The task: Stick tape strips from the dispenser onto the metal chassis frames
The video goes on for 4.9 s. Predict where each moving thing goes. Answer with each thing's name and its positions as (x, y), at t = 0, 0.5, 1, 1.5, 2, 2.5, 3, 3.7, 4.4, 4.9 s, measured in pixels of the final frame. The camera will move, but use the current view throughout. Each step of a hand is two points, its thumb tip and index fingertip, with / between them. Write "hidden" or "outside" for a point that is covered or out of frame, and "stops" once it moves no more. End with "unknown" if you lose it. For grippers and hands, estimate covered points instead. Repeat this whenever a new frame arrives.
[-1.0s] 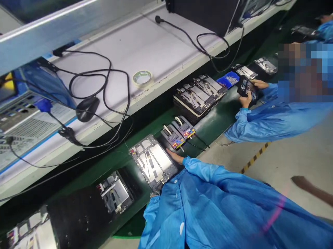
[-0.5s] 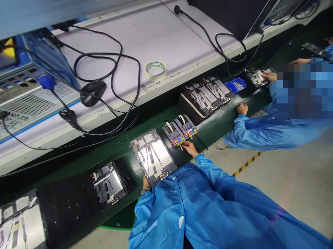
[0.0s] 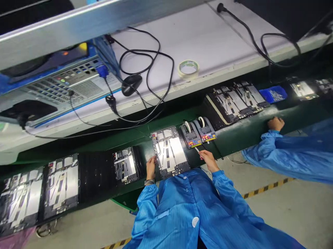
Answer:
thin tape strip: (198, 150) (156, 144) (156, 144) (156, 143) (157, 144) (162, 144) hidden hidden hidden hidden
left hand: (156, 154)/(158, 157) (150, 146)/(152, 144) (152, 145)/(153, 142) (155, 145)/(153, 142) (155, 147)/(154, 143) (155, 152)/(154, 146) (176, 161)/(174, 150) (175, 161)/(173, 150) (175, 161)/(173, 150) (169, 157)/(163, 146)
right hand: (198, 151)/(200, 153) (162, 144)/(163, 145) (163, 144)/(164, 144) (163, 144)/(164, 145) (163, 145)/(163, 145) (168, 144)/(171, 143) (172, 143)/(174, 145) (172, 142)/(173, 144) (160, 143)/(167, 138) (198, 138)/(200, 141)

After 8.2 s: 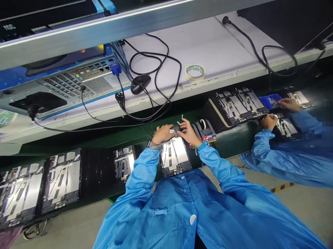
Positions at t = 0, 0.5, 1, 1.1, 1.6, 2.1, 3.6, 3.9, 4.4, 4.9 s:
thin tape strip: (178, 124) (176, 131) (174, 132) (174, 132) hidden hidden hidden hidden hidden hidden
thin tape strip: (182, 117) (176, 117) (171, 121) (169, 121) (179, 111) (175, 109) (166, 118) (181, 110) (183, 117) (179, 120)
right hand: (179, 132)/(182, 118) (181, 130)/(177, 120) (180, 135)/(173, 124) (180, 134)/(171, 123) (178, 132)/(179, 113) (178, 128)/(176, 111) (178, 134)/(168, 119) (179, 125)/(181, 112) (182, 132)/(183, 119) (183, 131)/(180, 122)

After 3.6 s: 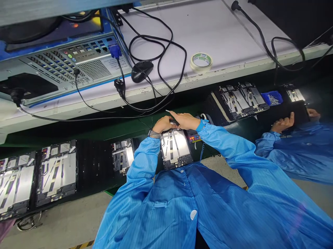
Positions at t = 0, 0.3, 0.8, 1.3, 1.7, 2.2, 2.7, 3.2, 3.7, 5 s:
thin tape strip: (168, 111) (183, 103) (186, 110) (181, 113) (185, 113) (189, 113) (183, 112) (177, 111) (176, 110) (184, 113)
left hand: (177, 128)/(174, 121) (178, 127)/(174, 120) (178, 127)/(173, 119) (180, 126)/(178, 125) (183, 124)/(182, 123) (185, 124)/(184, 126) (179, 127)/(179, 128) (176, 125)/(176, 123) (176, 124)/(172, 121) (178, 126)/(173, 121)
right hand: (179, 128)/(170, 112) (180, 118)/(183, 105) (184, 125)/(185, 112) (185, 124)/(182, 115) (187, 124)/(185, 116) (190, 124)/(189, 116) (185, 124)/(183, 115) (181, 125)/(178, 114) (180, 126)/(177, 113) (181, 125)/(184, 116)

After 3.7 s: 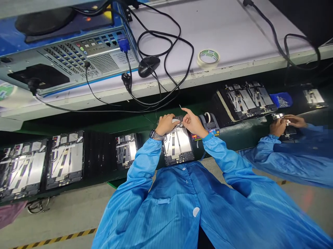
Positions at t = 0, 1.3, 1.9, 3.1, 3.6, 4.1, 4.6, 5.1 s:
thin tape strip: (181, 107) (188, 110) (187, 110) (189, 114) (189, 111) (188, 111) (160, 115) (157, 115)
left hand: (180, 121)/(176, 117) (181, 123)/(177, 117) (181, 122)/(176, 117) (181, 123)/(176, 117) (177, 119)/(176, 115) (155, 128)/(153, 123) (161, 131)/(156, 122) (162, 129)/(159, 124)
right hand: (183, 123)/(181, 109) (184, 122)/(187, 113) (184, 122)/(186, 113) (181, 126)/(188, 116) (182, 125)/(189, 113) (183, 125)/(189, 112) (166, 128)/(161, 118) (166, 125)/(158, 117)

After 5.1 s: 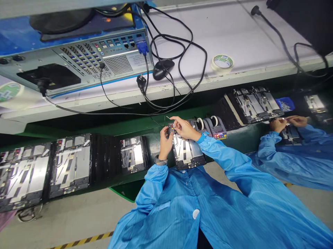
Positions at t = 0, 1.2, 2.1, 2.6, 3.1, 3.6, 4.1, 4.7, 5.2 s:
thin tape strip: (168, 118) (171, 126) (173, 132) (173, 131) (174, 131) (174, 130) (174, 131) hidden hidden
left hand: (172, 132)/(169, 127) (172, 132)/(168, 127) (172, 132)/(172, 126) (172, 132)/(173, 128) (172, 132)/(174, 129) (172, 132)/(174, 129) (172, 131)/(174, 129) (174, 131)/(174, 126) (177, 152)/(167, 139)
right hand: (177, 128)/(169, 120) (180, 133)/(172, 124) (180, 135)/(175, 132) (181, 130)/(176, 131) (182, 128)/(176, 131) (180, 134)/(174, 132) (182, 135)/(174, 133) (196, 131)/(193, 127) (194, 152)/(195, 139)

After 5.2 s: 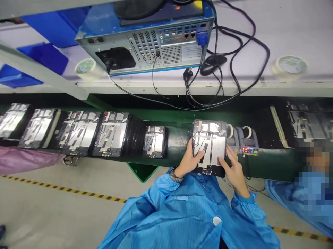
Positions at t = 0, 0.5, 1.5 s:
metal chassis frame: (209, 147) (156, 148) (155, 137)
left hand: (203, 152)/(194, 137) (149, 143)/(147, 141) (152, 141)/(144, 137)
right hand: (220, 158)/(224, 146) (158, 163)/(166, 145) (193, 203)/(180, 194)

